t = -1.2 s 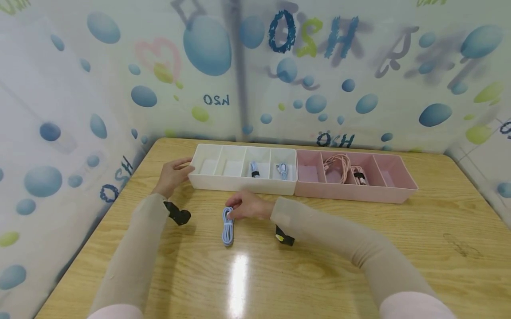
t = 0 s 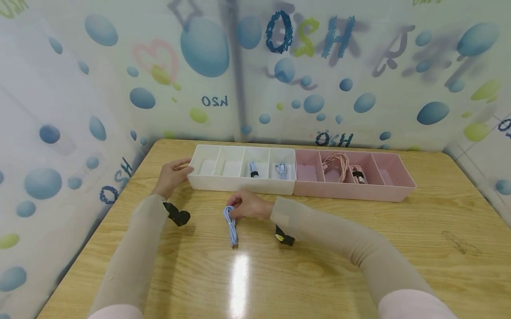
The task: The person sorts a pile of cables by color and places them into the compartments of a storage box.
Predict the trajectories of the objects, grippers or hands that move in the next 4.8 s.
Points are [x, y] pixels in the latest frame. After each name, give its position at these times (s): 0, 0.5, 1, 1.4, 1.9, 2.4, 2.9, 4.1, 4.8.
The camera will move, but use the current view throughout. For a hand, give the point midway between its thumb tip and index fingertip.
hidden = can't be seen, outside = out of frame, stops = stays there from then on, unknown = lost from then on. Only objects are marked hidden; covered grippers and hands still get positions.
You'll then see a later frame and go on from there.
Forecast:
light blue bundled cable: [232, 227] [226, 228] [221, 228] [220, 229] [223, 230] [226, 228] [225, 227] [225, 229] [224, 223]

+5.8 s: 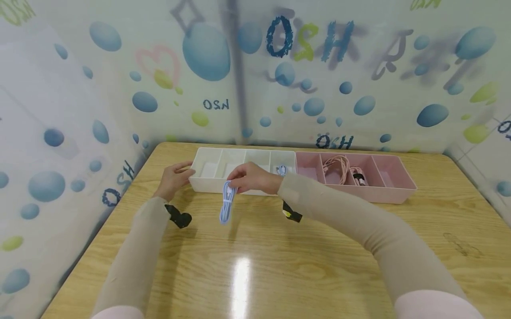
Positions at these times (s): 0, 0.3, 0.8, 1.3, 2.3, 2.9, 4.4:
light blue bundled cable: [228, 202] [227, 197] [228, 182] [228, 172] [230, 158] [230, 157] [227, 165]
right hand: [224, 185] [224, 178] [225, 165] [225, 155] [228, 141] [227, 141] [224, 152]

